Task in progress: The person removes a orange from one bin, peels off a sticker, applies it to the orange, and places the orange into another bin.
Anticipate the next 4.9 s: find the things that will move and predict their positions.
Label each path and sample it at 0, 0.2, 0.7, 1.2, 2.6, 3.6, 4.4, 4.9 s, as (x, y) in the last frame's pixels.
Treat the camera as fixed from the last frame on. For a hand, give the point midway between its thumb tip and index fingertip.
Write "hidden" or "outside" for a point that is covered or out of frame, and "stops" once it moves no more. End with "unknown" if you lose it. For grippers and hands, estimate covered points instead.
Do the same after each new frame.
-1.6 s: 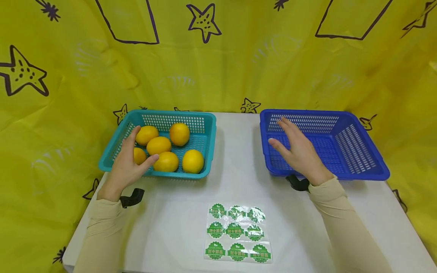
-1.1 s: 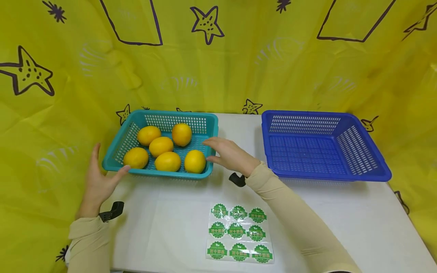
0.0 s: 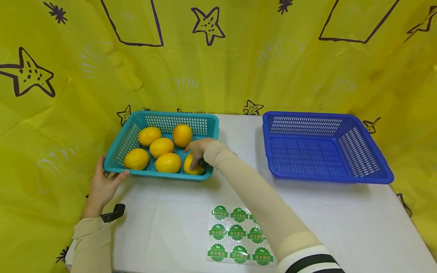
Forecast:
yellow orange: (194, 164) (193, 165) (189, 158) (192, 154) (245, 181) (247, 179) stops
left hand: (116, 163) (117, 163) (118, 163) (117, 164) (116, 165) (171, 199) (218, 210) (220, 210)
right hand: (189, 161) (189, 165) (184, 157) (190, 152) (245, 180) (250, 176) (260, 194) (241, 211)

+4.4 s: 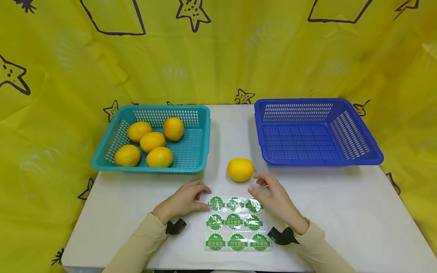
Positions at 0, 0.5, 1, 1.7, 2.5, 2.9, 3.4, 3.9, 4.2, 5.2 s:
round green sticker: (216, 203) (216, 203) (217, 201) (218, 204) (223, 200) (234, 184) (241, 171) (241, 169) (241, 169) (240, 172)
left hand: (213, 202) (215, 202) (214, 201) (216, 205) (219, 201) (229, 189) (236, 173) (237, 171) (236, 171) (239, 163)
right hand: (254, 184) (236, 202) (228, 199) (227, 203) (233, 199) (247, 187) (252, 176) (253, 174) (253, 173) (247, 164)

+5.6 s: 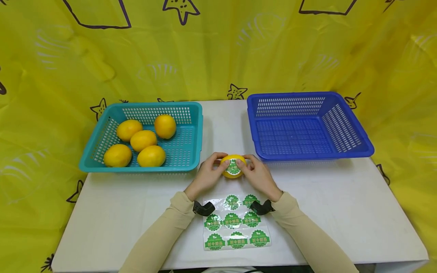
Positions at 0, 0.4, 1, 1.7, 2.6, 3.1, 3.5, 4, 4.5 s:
yellow orange: (234, 166) (233, 167) (232, 167) (233, 169) (232, 169) (231, 169) (231, 169) (234, 171) (261, 158)
round green sticker: (234, 167) (234, 167) (232, 168) (232, 170) (232, 170) (230, 170) (230, 171) (233, 173) (259, 158)
left hand: (232, 159) (234, 160) (231, 163) (232, 163) (234, 167) (232, 167) (231, 168) (233, 168) (259, 152)
right hand: (242, 160) (242, 161) (241, 166) (240, 165) (241, 164) (241, 166) (242, 166) (261, 168) (365, 144)

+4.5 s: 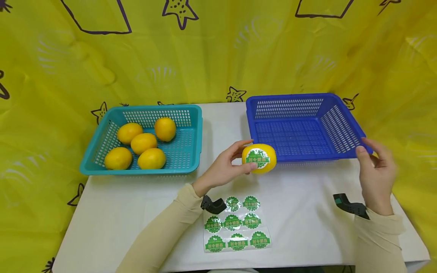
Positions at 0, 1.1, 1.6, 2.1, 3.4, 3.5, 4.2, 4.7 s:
yellow orange: (259, 159) (311, 126) (315, 124) (314, 123) (307, 119) stops
round green sticker: (257, 159) (316, 122) (319, 120) (317, 119) (305, 112) stops
left hand: (258, 153) (316, 122) (318, 122) (313, 118) (155, 151) (142, 152) (90, 163) (93, 163)
right hand: (363, 144) (368, 146) (368, 146) (368, 146) (235, 156) (226, 157) (164, 155) (152, 155)

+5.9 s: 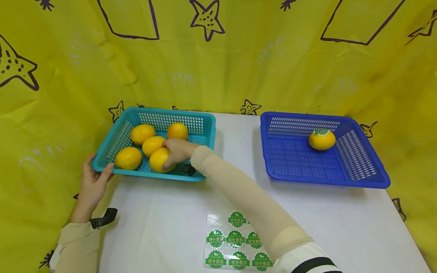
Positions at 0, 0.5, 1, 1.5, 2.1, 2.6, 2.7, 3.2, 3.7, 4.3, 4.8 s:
yellow orange: (163, 160) (181, 160) (228, 185) (238, 190) stops
round green sticker: (237, 219) (237, 219) (237, 219) (237, 219) (237, 219) (237, 219) (237, 219) (237, 219) (238, 217) (238, 218) (240, 201)
left hand: (106, 160) (106, 161) (105, 162) (105, 161) (107, 171) (194, 202) (199, 204) (216, 212) (219, 218) (219, 210) (235, 205)
right hand: (165, 158) (184, 158) (231, 183) (242, 188) (242, 187) (248, 187) (252, 186) (255, 209) (246, 216) (249, 218) (252, 201)

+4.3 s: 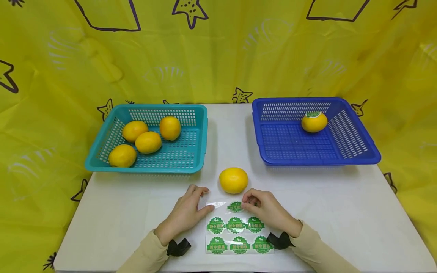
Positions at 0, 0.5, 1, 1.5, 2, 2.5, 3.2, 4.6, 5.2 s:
round green sticker: (235, 206) (235, 190) (236, 181) stops
left hand: (215, 200) (230, 194) (231, 186) (229, 185) (230, 175) (232, 173) (233, 177) (231, 179) (232, 182)
right hand: (245, 205) (246, 189) (246, 184) (246, 185) (242, 175) (238, 170) (239, 177) (243, 177) (246, 177)

